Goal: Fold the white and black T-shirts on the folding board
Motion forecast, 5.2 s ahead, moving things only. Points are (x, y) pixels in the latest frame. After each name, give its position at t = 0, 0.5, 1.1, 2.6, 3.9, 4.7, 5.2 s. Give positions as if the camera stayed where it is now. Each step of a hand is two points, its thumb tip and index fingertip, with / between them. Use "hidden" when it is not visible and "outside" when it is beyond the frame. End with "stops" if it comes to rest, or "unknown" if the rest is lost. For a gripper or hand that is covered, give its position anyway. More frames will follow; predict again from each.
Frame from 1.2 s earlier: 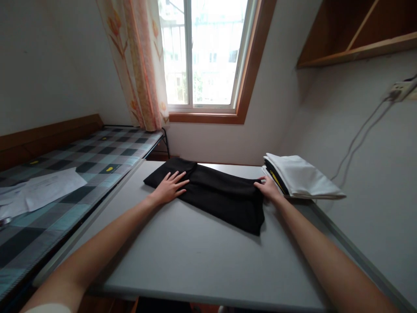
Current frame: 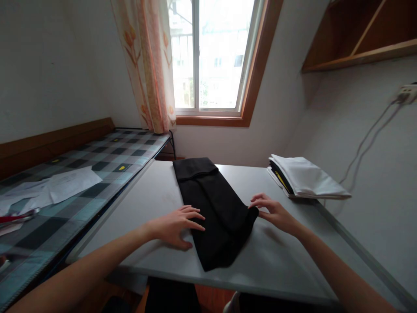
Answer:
black T-shirt with pink lettering: (212, 204) (206, 194) (203, 189) (230, 197) (233, 197) (229, 194) (229, 197)
left hand: (189, 246)/(206, 232) (199, 223)/(197, 230) (192, 195)/(187, 185) (190, 197)/(196, 192) (220, 216)/(223, 208) (231, 218)/(235, 214) (219, 195)/(220, 185)
right hand: (252, 211)/(248, 210) (237, 179)/(237, 180) (222, 178)/(223, 177) (225, 171)/(225, 174) (243, 171)/(244, 173) (241, 176)/(242, 177) (261, 189)/(268, 201)

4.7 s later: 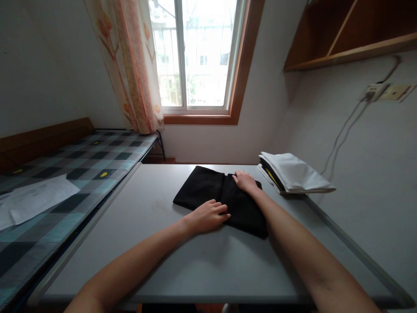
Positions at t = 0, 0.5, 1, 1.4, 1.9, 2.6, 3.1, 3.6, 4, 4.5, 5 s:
black T-shirt with pink lettering: (223, 196) (223, 199) (234, 199) (215, 197) (207, 195) (218, 191) (214, 191) (215, 189) (216, 187) (219, 189) (246, 171)
left hand: (227, 222)/(231, 217) (214, 198)/(214, 187) (223, 207)/(219, 196) (196, 168)/(205, 173) (199, 177)/(194, 171) (203, 185)/(196, 192) (207, 192)/(210, 182) (209, 197)/(214, 184) (222, 208)/(229, 200) (227, 210)/(229, 205) (225, 212)/(227, 211)
right hand: (233, 175)/(235, 176) (254, 188)/(261, 199) (256, 190)/(264, 183) (239, 167)/(232, 167) (215, 197)/(213, 185) (241, 188)/(241, 176) (214, 181)/(214, 174) (224, 183)/(220, 180) (243, 178)/(244, 190) (236, 182)/(232, 185) (259, 163)/(257, 153)

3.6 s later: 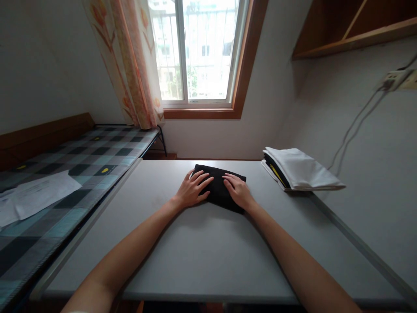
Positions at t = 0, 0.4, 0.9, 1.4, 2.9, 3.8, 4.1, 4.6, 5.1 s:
black T-shirt with pink lettering: (216, 186) (217, 183) (220, 186) (249, 167) (307, 163) stops
left hand: (210, 194)/(215, 180) (223, 205)/(230, 197) (229, 207)/(231, 202) (226, 210)/(229, 209) (226, 209)/(226, 210) (227, 207)/(228, 207) (213, 191)/(213, 185) (204, 189)/(201, 177) unknown
right hand: (225, 180)/(222, 177) (245, 175)/(246, 186) (238, 179)/(234, 182) (263, 159)/(261, 148) (325, 176)/(349, 177) (275, 158)/(287, 148) (251, 167)/(253, 157) (226, 187)/(230, 177) unknown

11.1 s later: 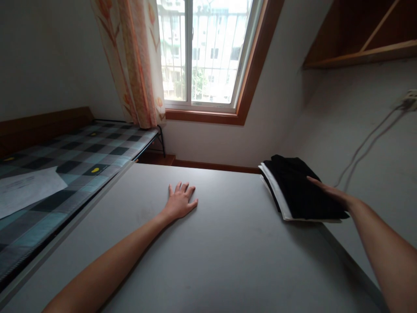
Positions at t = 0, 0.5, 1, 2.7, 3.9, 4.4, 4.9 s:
black T-shirt with pink lettering: (303, 189) (298, 187) (260, 184) (220, 182) (216, 149) (196, 191) (199, 205)
stack of folded white and black T-shirts: (289, 203) (285, 203) (252, 202) (215, 217) hidden hidden hidden
left hand: (197, 200)/(195, 189) (197, 200)/(195, 189) (197, 200)/(196, 189) (200, 184)/(201, 177) (204, 166)/(203, 153) (196, 175)/(195, 168) (203, 192)/(204, 174)
right hand: (305, 179)/(302, 188) (298, 177)/(300, 188) (260, 171)/(261, 180) (237, 183)/(240, 176) unknown

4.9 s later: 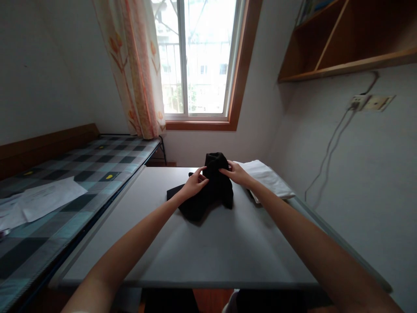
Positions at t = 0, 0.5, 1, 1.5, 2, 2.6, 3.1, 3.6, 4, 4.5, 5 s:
black T-shirt with pink lettering: (206, 190) (219, 177) (214, 197) (216, 195) (224, 184) (207, 192) (203, 199) (195, 192) (177, 197) (145, 180) (139, 192)
left hand: (209, 179)/(208, 166) (188, 162)/(184, 164) (192, 191)/(194, 184) (200, 202)/(205, 189) (197, 190)/(208, 183) (130, 169)/(126, 170) (176, 191)/(175, 182) (189, 185)/(188, 166) (174, 151)/(172, 159) (146, 142)/(140, 134) (181, 196)/(185, 183)
right hand: (218, 171)/(218, 167) (251, 153)/(250, 154) (214, 190)/(211, 183) (205, 161)/(200, 161) (232, 146)/(228, 141) (262, 162)/(256, 160) (218, 189)/(215, 179) (205, 158)/(203, 157) (194, 179)/(191, 175) (229, 173)/(228, 166) (247, 176)/(251, 175)

